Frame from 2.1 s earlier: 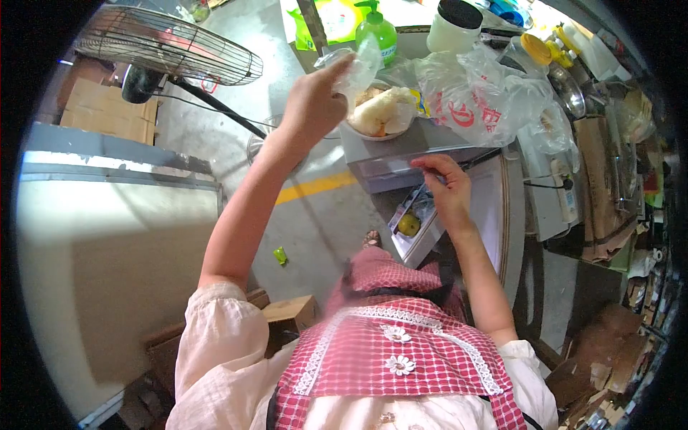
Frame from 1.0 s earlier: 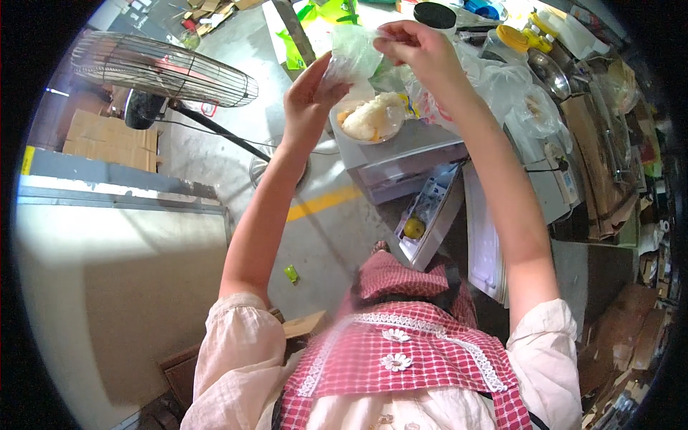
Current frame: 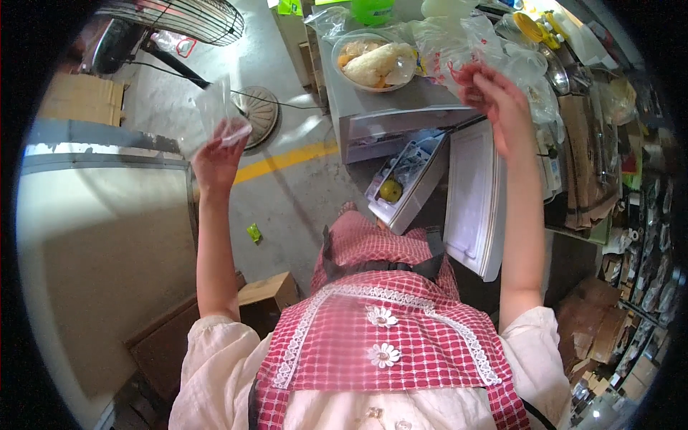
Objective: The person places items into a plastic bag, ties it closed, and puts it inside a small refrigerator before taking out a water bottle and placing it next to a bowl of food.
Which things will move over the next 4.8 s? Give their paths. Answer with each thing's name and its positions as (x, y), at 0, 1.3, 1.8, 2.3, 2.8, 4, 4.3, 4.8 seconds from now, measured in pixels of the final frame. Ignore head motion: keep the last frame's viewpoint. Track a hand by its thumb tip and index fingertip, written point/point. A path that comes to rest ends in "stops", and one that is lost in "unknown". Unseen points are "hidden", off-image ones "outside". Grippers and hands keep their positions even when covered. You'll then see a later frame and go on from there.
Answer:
small clear plastic pouch: (215, 116) (360, 1) (382, 13) stops
left hand: (217, 139)/(227, 119) (344, 6)/outside (325, 20)/(322, 19) (330, 56)/(331, 63) (332, 58)/(329, 63) (326, 188)/(330, 185) (293, 206)/(296, 191) (277, 126)/(280, 116)
right hand: (479, 77)/(467, 69) (428, 154)/(422, 147) (435, 107)/(437, 103) (403, 78)/(408, 77) (400, 70)/(399, 67) (328, 180)/(314, 159) (355, 185)/(333, 149) (537, 66)/(533, 49)

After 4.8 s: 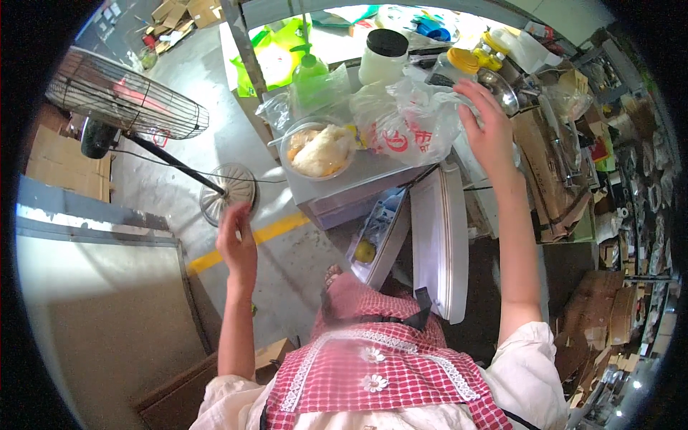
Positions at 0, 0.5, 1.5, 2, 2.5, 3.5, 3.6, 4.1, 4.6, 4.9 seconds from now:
white plastic shopping bag with red print: (409, 120) (417, 125) (387, 131) (406, 119) (417, 101) (412, 104) stops
small zip bag of whitish liquid: hidden hidden hidden hidden hidden (469, 74) (468, 74) (357, 124) (270, 177) (309, 202)
left hand: (245, 216)/(246, 207) (425, 108)/(424, 84) (381, 112)/(362, 84) (372, 113)/(349, 86) (343, 72)/(322, 63) (427, 93)/(392, 38) (459, 127)/(424, 62) (320, 80)/(317, 66) (261, 129)/(265, 125) (275, 123)/(262, 132)
right hand: (465, 106)/(457, 90) (448, 172)/(438, 157) (433, 155)/(441, 157) (471, 130)/(470, 125) (488, 124)/(484, 118) (483, 28)/(479, 22) (483, 21)/(479, 18) (335, 63)/(328, 57) (293, 159)/(305, 161) (297, 171)/(319, 177)

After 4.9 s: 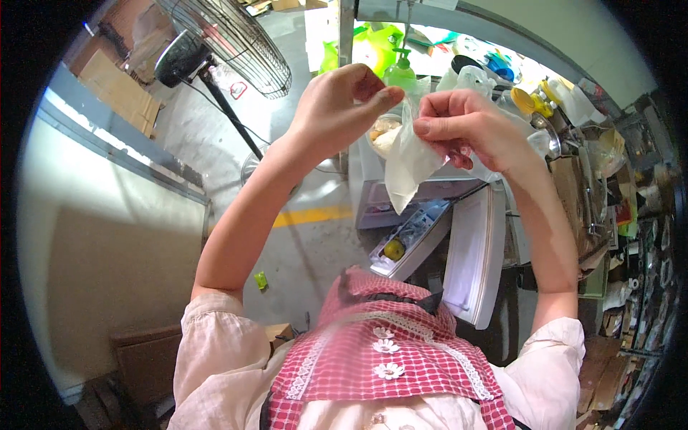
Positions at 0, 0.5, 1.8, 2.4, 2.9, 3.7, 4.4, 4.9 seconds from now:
small zip bag of whitish liquid: (409, 159) (412, 161) (435, 128) (439, 129) (442, 127) (449, 127) (455, 127) (466, 137)
left hand: (398, 94)/(377, 99) (417, 117)/(413, 134) (422, 100)/(414, 102) (426, 103)/(425, 98) (423, 102)/(427, 98) (433, 100)/(435, 94) (453, 95)/(453, 90) (492, 112)/(478, 114)
right hand: (419, 127)/(428, 139) (424, 123)/(427, 142) (461, 129)/(445, 128) (465, 128)/(455, 124) (467, 127)/(458, 125) (478, 129)/(468, 124) (484, 132)/(473, 127) (484, 147)/(467, 144)

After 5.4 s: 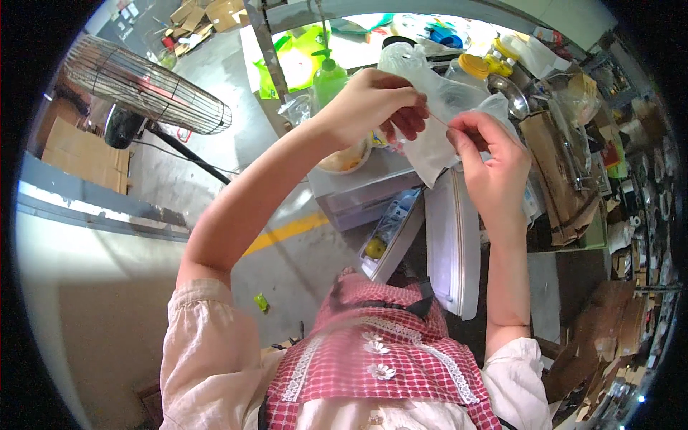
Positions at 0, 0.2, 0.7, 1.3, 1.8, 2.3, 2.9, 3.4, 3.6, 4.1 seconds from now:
white plastic shopping bag with red print: (441, 91) (441, 91) (441, 91) (441, 91) (441, 91) (441, 91) (420, 124) (429, 138) (416, 136) (419, 133)
small zip bag of whitish liquid: (430, 148) (437, 159) (472, 154) (462, 176) (462, 176) (496, 96) hidden hidden hidden hidden
left hand: (419, 98)/(424, 114) (409, 104)/(411, 106) (435, 117)/(444, 104) (443, 147)/(456, 137) (444, 145)/(448, 134) (476, 41)/(475, 35) (376, 95)/(396, 80) (403, 114)/(408, 104) (390, 128)/(392, 123) (391, 122)/(395, 118)
right hand: (457, 132)/(460, 129) (475, 134)/(476, 131) (509, 147)/(513, 145) (478, 162)/(482, 147) (488, 188)/(499, 180) (527, 104)/(544, 102) (453, 142)/(455, 136) (431, 116)/(422, 111) (433, 131)/(429, 131) (427, 114)/(427, 115)

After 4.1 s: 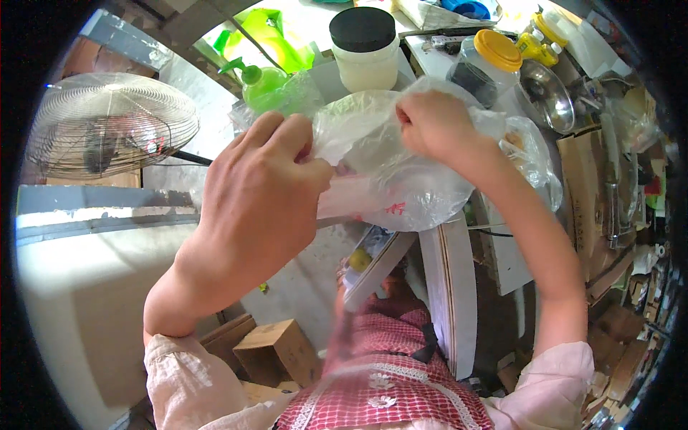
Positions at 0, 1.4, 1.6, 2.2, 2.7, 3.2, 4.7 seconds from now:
white plastic shopping bag with red print: (387, 167) (394, 161) (391, 161) (384, 159) (384, 163) (374, 137) (381, 182)
left hand: (308, 184)/(310, 180) (314, 145)/(312, 146) (310, 147)/(308, 145) (313, 134)/(308, 135) (316, 118)/(310, 119) (323, 108)/(318, 100) (260, 197)/(299, 176)
right hand: (414, 126)/(417, 125) (391, 117)/(390, 115) (402, 136)/(401, 134) (368, 129)/(376, 119) (401, 120)/(406, 117) (272, 194)/(263, 182) (499, 227)/(508, 175)

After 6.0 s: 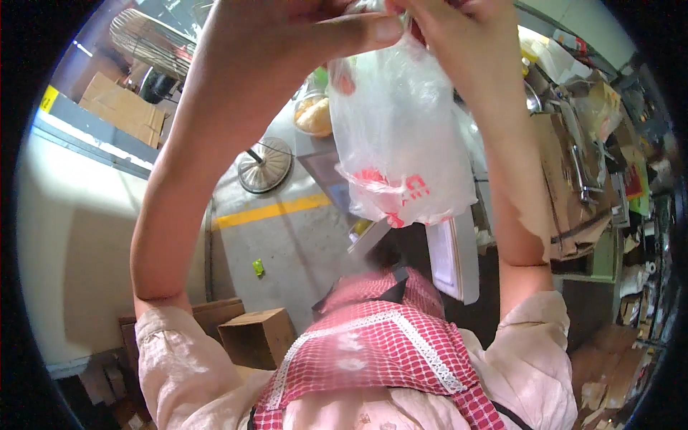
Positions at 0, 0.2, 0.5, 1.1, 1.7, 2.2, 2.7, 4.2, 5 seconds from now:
white plastic shopping bag with red print: (398, 134) (323, 204) (254, 263) (266, 272) (280, 266) (269, 271) (263, 297) (295, 261) (378, 185)
left hand: (432, 20)/outside (286, 133)/(289, 53) (222, 211)/(218, 176) (203, 229)/(207, 227) (222, 243)/(219, 237) (232, 243)/(226, 211) (189, 241)/(185, 237) (295, 215)/(294, 209) (344, 180)/(370, 189)
right hand: outside/(400, 14) (321, 79)/(336, 103) (250, 241)/(257, 215) (232, 253)/(243, 253) (233, 238)/(234, 243) (234, 236)/(231, 218) (202, 250)/(207, 250) (307, 249)/(324, 189) (413, 167)/(402, 163)

